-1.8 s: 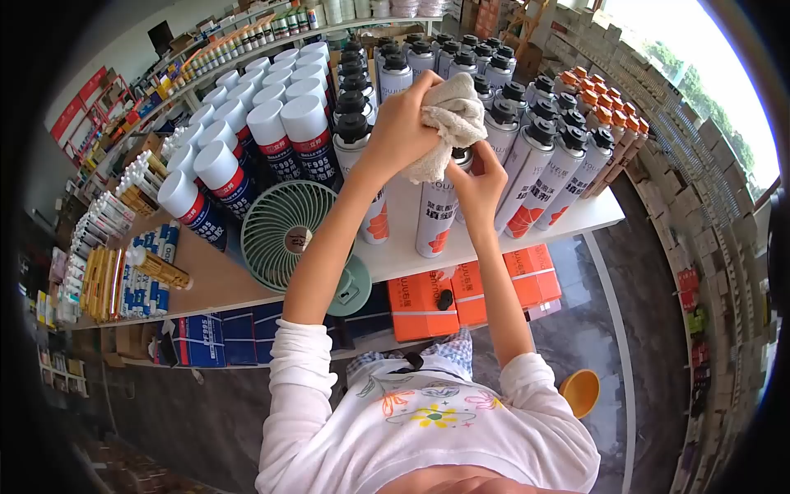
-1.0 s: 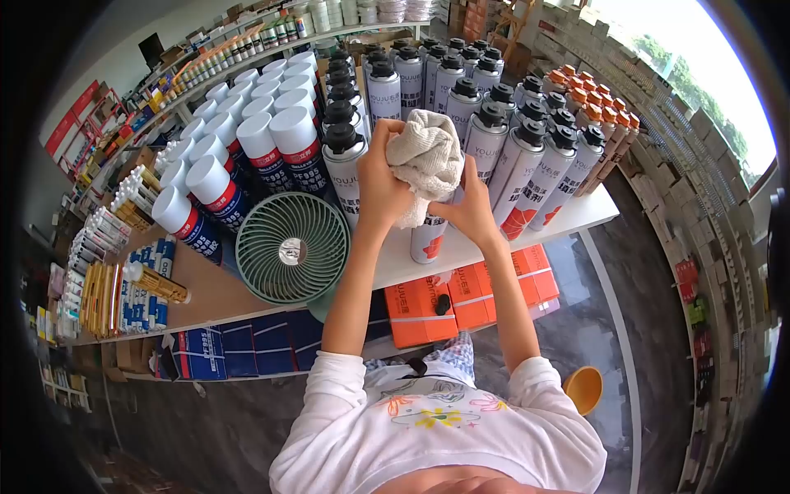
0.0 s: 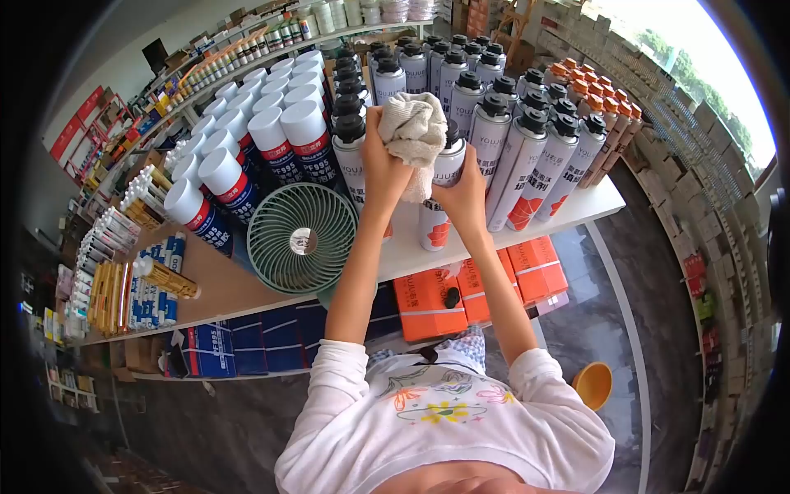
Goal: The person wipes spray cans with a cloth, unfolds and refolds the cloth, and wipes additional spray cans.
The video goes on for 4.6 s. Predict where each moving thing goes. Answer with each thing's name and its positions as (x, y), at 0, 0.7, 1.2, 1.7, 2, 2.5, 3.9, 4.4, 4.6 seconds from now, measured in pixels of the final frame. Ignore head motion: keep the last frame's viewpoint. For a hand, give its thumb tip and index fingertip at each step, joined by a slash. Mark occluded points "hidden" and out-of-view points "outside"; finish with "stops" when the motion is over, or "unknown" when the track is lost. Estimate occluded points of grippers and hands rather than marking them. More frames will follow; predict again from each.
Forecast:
off-white cloth: (413, 133) (436, 144) (425, 157) (401, 158) (431, 165) (430, 179) (394, 209) (451, 174) (447, 181)
white spray can with black cap: (439, 194) (443, 205) (441, 205) (438, 196) (436, 206) (438, 199) (440, 191) (440, 211) (442, 212)
left hand: (423, 135)/(397, 117) (441, 144)/(420, 125) (435, 162)/(404, 134) (411, 150)/(390, 138) (435, 176)/(419, 128) (431, 185)/(431, 152) (409, 212)/(387, 176) (453, 188)/(453, 147) (451, 191)/(450, 155)
right hand: (419, 179)/(453, 143) (440, 186)/(475, 159) (438, 179)/(461, 137) (435, 170)/(461, 139) (437, 172)/(460, 138) (440, 172)/(462, 136) (437, 170)/(465, 119) (448, 165)/(466, 149) (446, 168)/(466, 153)

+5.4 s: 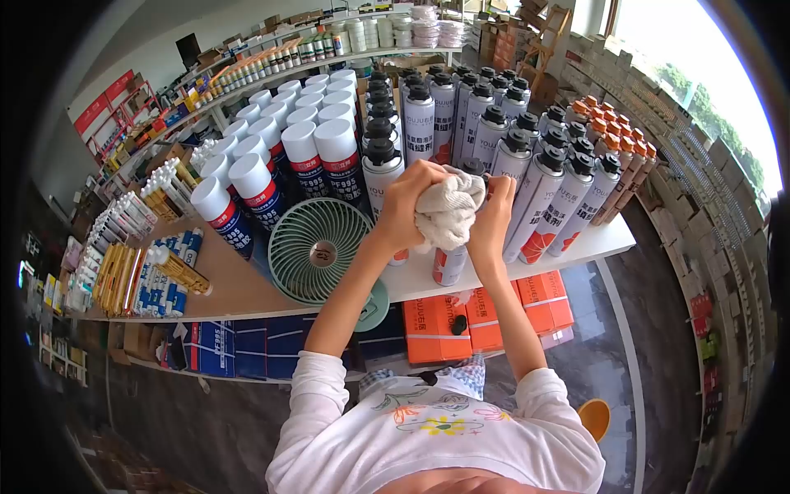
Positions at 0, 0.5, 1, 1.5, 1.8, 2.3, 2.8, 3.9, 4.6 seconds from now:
off-white cloth: (448, 209) (409, 202) (395, 219) (460, 216) (456, 224) (461, 228) (429, 229) (449, 219) (435, 215)
white spray can with black cap: (457, 235) (455, 231) (454, 231) (449, 243) (446, 247) (449, 239) stops
left hand: (454, 216)/(452, 183) (410, 189)/(405, 171) (389, 202)/(391, 191) (466, 222)/(462, 192) (461, 229)/(457, 206) (468, 236)/(470, 210) (445, 240)/(430, 209) (461, 221)/(441, 191) (447, 210)/(427, 193)
right hand: (461, 196)/(486, 182) (442, 197)/(484, 182) (459, 220)/(470, 171) (451, 203)/(475, 190) (451, 202)/(472, 190) (443, 205)/(470, 193) (436, 210)/(475, 184) (438, 202)/(456, 173) (431, 205)/(457, 174)

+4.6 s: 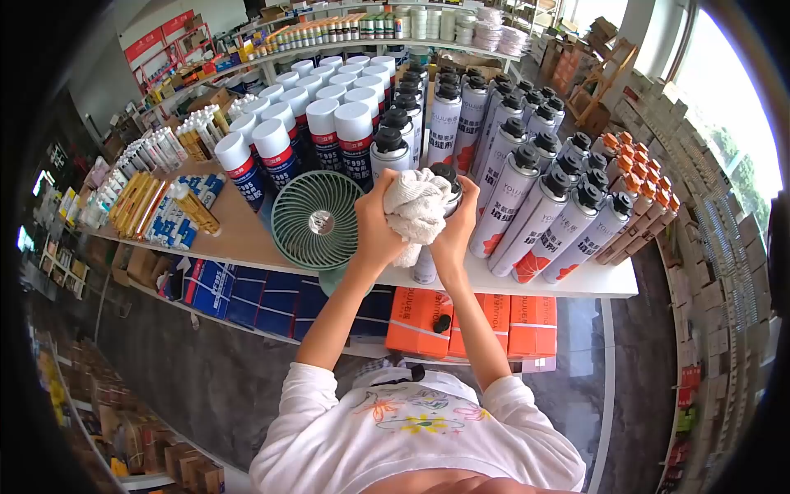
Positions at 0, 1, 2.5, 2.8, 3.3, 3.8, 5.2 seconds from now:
off-white cloth: (416, 209) (425, 220) (432, 221) (392, 204) (418, 206) (371, 215) (446, 218)
left hand: (429, 208)/(413, 187) (436, 224)/(428, 197) (437, 224)/(432, 191) (409, 211)/(397, 177) (426, 209)/(420, 177) (387, 218)/(366, 189) (454, 216)/(454, 198)
right hand: (422, 200)/(455, 177) (423, 209)/(458, 180) (444, 198)/(460, 188) (418, 205)/(460, 189) (425, 201)/(462, 186) (424, 220)/(459, 177) (438, 198)/(459, 192)

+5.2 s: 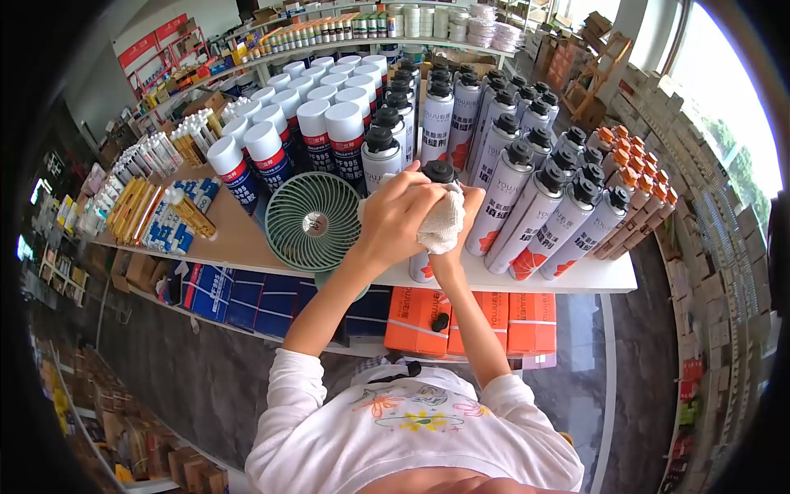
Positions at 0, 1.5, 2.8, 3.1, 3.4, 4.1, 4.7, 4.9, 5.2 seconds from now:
off-white cloth: (438, 217) (382, 275) (370, 253) (405, 232) (406, 242) (409, 215) (416, 239) (412, 214) (414, 250)
white spray can with black cap: (430, 232) (430, 224) (432, 224) (437, 219) (433, 220) (438, 220) (448, 213) (435, 217) (445, 214)
left hand: (446, 215)/(445, 196) (383, 266)/(380, 251) (377, 266)/(367, 234) (411, 249)/(419, 230) (407, 245)/(411, 227) (423, 228)/(430, 209) (421, 243)/(431, 228) (416, 224)/(424, 205) (420, 257)/(430, 245)
right hand: (430, 196)/(452, 190) (392, 298)/(399, 288) (424, 176)/(426, 149) (420, 179)/(420, 166) (413, 173)/(416, 162) (426, 172)/(440, 150) (440, 175)/(450, 155) (420, 172)/(437, 154) (431, 171)/(459, 160)

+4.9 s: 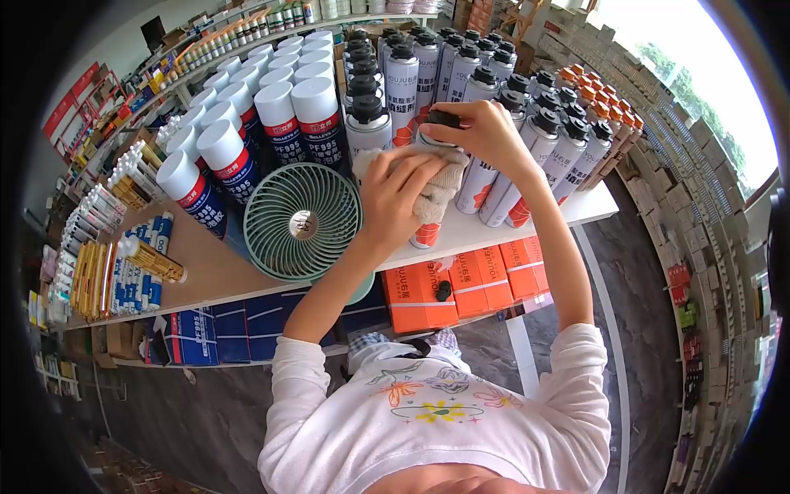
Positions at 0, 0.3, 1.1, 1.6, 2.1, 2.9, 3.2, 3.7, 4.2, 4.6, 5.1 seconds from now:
off-white cloth: (428, 182) (426, 222) (438, 178) (443, 199) (439, 205) (447, 190) (453, 194) (441, 186) (439, 215) (436, 185) (445, 176)
white spray can with black cap: (433, 183) (444, 177) (437, 174) (445, 168) (460, 163) (450, 168) (457, 169) (443, 172) stops
left hand: (432, 192)/(443, 168) (432, 229)/(445, 212) (438, 179)/(441, 152) (441, 203)/(447, 181) (436, 208)/(437, 187) (442, 194)/(446, 170) (448, 198)/(451, 175) (439, 193)/(443, 167) (434, 219)/(441, 199) (447, 192)/(451, 169) (450, 183)/(458, 158)
right hand: (427, 134)/(436, 113) (441, 131)/(460, 116) (438, 125)/(424, 106) (436, 123)/(439, 106) (464, 122)/(471, 104) (445, 120)/(462, 111) (459, 125)/(478, 113) (453, 128)/(446, 96) (445, 125)/(445, 100) (439, 127)/(448, 106) (435, 125)/(456, 109)

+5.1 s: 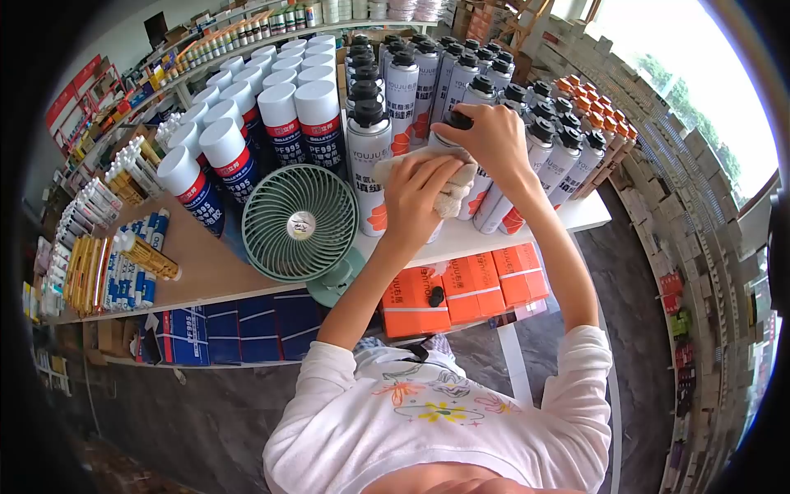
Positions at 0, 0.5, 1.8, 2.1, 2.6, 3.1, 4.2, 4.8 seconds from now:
off-white cloth: (442, 180) (443, 174) (438, 214) (434, 200) (441, 183) (438, 229) (436, 220) (436, 221)
left hand: (447, 188)/(456, 163) (445, 178)/(447, 155) (438, 213)/(447, 194) (445, 210)/(461, 192) (447, 191)/(465, 175) (432, 233)/(444, 214) (437, 224)/(448, 208) (435, 223)/(446, 208)
right hand: (434, 131)/(455, 117) (438, 128)/(468, 132) (447, 136)/(455, 112) (443, 135)/(460, 113) (452, 132)/(473, 113) (445, 129)/(467, 108) (440, 134)/(456, 108) (436, 127)/(460, 109)

